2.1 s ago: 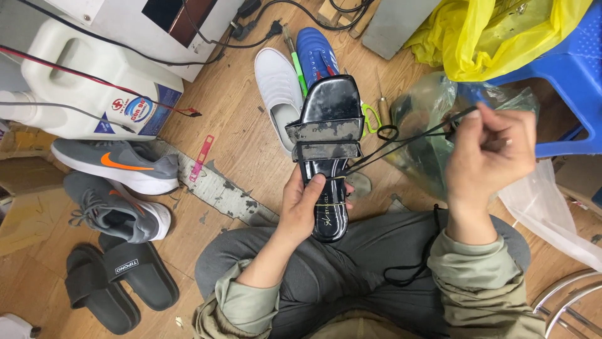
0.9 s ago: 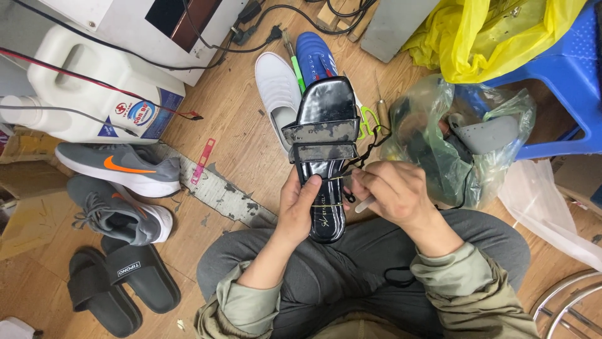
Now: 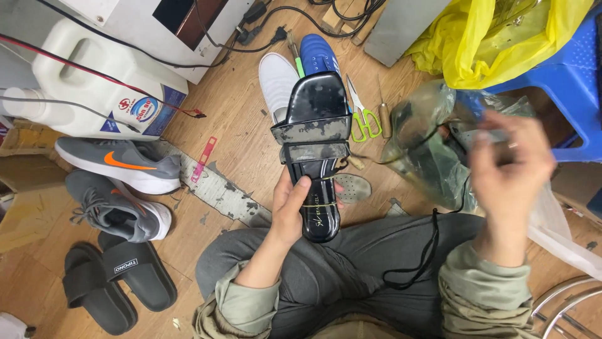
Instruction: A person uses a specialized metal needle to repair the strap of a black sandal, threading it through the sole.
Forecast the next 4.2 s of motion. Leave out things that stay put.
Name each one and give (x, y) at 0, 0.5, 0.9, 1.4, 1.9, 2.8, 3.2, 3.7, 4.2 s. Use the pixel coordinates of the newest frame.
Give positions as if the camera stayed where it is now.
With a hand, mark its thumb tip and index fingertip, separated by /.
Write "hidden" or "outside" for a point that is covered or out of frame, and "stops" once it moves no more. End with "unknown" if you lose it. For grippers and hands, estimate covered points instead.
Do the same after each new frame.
black sandal with peeling straps: (316, 155) (316, 157) (321, 156) (331, 160) (346, 163) stops
long metal tweezers: (351, 199) (351, 216) (357, 198) (365, 178) (356, 199) (375, 196) (372, 216) (382, 182) (388, 199)
long black cord: (433, 137) (398, 144) (403, 144) (409, 143) (413, 135) (413, 141) (409, 151) (409, 152) (409, 144)
left hand: (308, 179)/(317, 165) (302, 183)/(301, 153) (302, 179)/(309, 155) (324, 187)/(334, 169) (336, 187)/(329, 153) (334, 193)/(344, 170) (335, 189)/(342, 167) (338, 189)/(344, 163) (334, 194)/(331, 159)
right hand: (487, 133)/(483, 115) (337, 190)/(328, 181) (345, 193)/(332, 188) (360, 174)/(359, 182) (358, 180)/(360, 180) (360, 175)/(352, 176) (376, 188)/(360, 188) (358, 175)/(357, 191) (356, 183)/(350, 179)

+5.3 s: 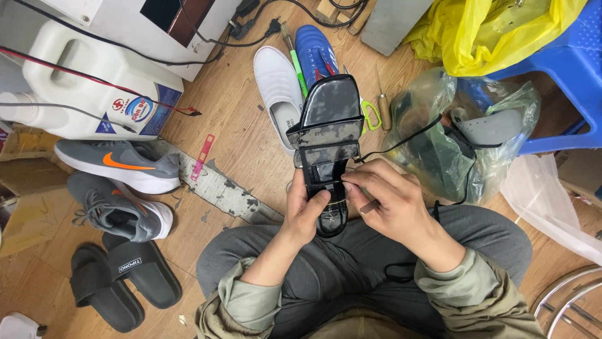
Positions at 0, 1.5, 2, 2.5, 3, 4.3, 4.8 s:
long metal tweezers: (371, 205) (365, 202) (360, 201) (352, 201) (354, 221) (464, 203) (404, 186)
left hand: (328, 189)/(314, 148) (331, 189)/(313, 153) (315, 181)/(303, 145) (324, 186)/(310, 149) (322, 183)/(305, 146) (328, 199)/(322, 172) (335, 209)/(328, 182)
right hand: (348, 179)/(339, 180) (341, 181)/(337, 171) (342, 178)/(335, 179) (356, 177)/(345, 173) (352, 193)/(348, 197) (478, 217)/(436, 191) (420, 188)/(395, 185)

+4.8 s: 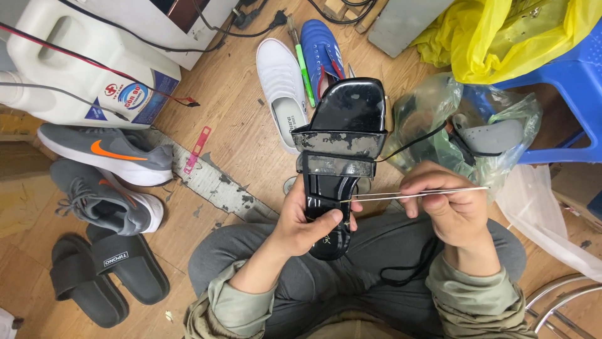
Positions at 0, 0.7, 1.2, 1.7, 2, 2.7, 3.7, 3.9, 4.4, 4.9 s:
black sandal with peeling straps: (339, 168) (350, 172) (351, 169) (349, 169) (350, 169) (343, 165) (329, 159) stops
long metal tweezers: (416, 194) (400, 182) (387, 177) (378, 185) (375, 183) (394, 176) (398, 226) (380, 239) (415, 211) (400, 211)
long black cord: (406, 146) (418, 142) (427, 139) (429, 140) (428, 141) (421, 146) (415, 150) stops
left hand: (342, 214)/(335, 185) (346, 216)/(346, 187) (348, 211)/(347, 180) (354, 207)/(348, 186) (355, 198)/(349, 186) (348, 202)/(349, 179) (335, 197)/(334, 171) (321, 186)/(322, 164) (329, 191)/(331, 176) (325, 193)/(327, 180)
right hand: (434, 197)/(405, 192) (412, 173)/(390, 183) (400, 159)/(385, 173) (394, 160)/(384, 174) (390, 158)/(380, 171) (403, 165)/(383, 174) (389, 233)/(375, 216) (366, 241)/(363, 232) (429, 218)/(399, 205) (408, 222)/(381, 207)

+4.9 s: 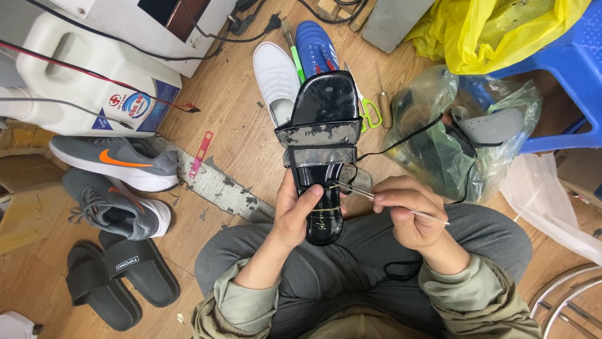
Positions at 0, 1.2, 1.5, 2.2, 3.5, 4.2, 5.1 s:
long metal tweezers: (391, 202) (396, 196) (401, 215) (399, 201) (405, 200) (400, 203) (396, 196)
right hand: (399, 212)/(374, 199) (410, 197)/(384, 190) (401, 225)/(386, 205) (414, 206)/(389, 193) (427, 206)/(398, 194) (420, 208)/(395, 199) (400, 197)/(391, 191)

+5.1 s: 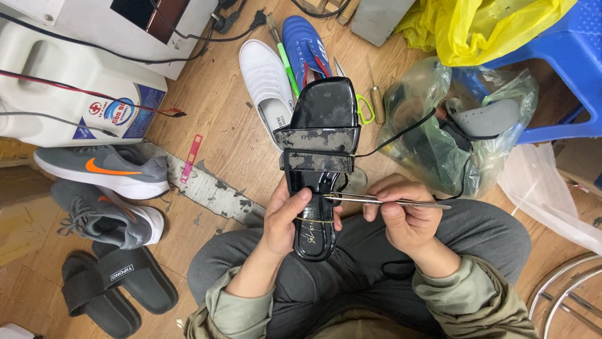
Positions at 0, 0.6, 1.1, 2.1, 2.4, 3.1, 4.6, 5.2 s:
black sandal with peeling straps: (318, 166) (320, 166) (327, 168) stops
long metal tweezers: (388, 201) (388, 191) (395, 229) (402, 197) (392, 196) (416, 222) (421, 215) (455, 208)
long black cord: (395, 137) (396, 137) (395, 139) (397, 144) (396, 141) (395, 140) (383, 145) (380, 156)
left hand: (308, 193)/(319, 181) (311, 193)/(320, 178) (316, 196)/(325, 181) (312, 196)/(322, 182) (312, 195)/(321, 180) (320, 197)/(329, 184) stops
right hand: (392, 202)/(382, 195) (378, 192)/(363, 186) (373, 214)/(369, 208) (393, 195)/(380, 186) (386, 194)/(370, 190) (394, 211)/(393, 200) (410, 207)/(398, 195) (453, 207)/(436, 193)

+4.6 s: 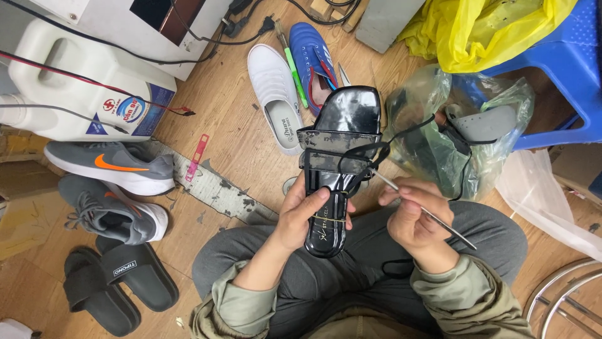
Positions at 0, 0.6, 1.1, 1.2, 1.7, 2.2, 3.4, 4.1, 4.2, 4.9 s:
black sandal with peeling straps: (337, 169) (334, 166) (324, 161) (325, 162) (326, 164) (330, 165) (337, 165) (342, 165) (343, 166) (336, 163)
long metal tweezers: (422, 209) (456, 202) (421, 211) (411, 205) (396, 203) (402, 206) (382, 197) (460, 174) (522, 162) (375, 178)
long black cord: (388, 143) (384, 152) (377, 156) (378, 163) (379, 164) (381, 163) (370, 164) (403, 156) (426, 152) (361, 171)
left hand: (325, 193)/(334, 181) (323, 192)/(330, 180) (319, 196)/(322, 178) (320, 199)/(322, 178) (320, 200)/(323, 180) (322, 199)/(326, 179) (324, 190)/(326, 170) (345, 195)/(343, 168) (340, 190)/(340, 174) (339, 190)/(339, 172)
right hand: (413, 202)/(401, 190) (453, 201)/(437, 188) (412, 208)/(394, 202) (406, 206)/(388, 196) (396, 207)/(370, 194) (393, 201)/(377, 196) (352, 190)/(361, 178) (436, 154)/(438, 157) (489, 146)/(489, 153) (347, 183)/(353, 194)

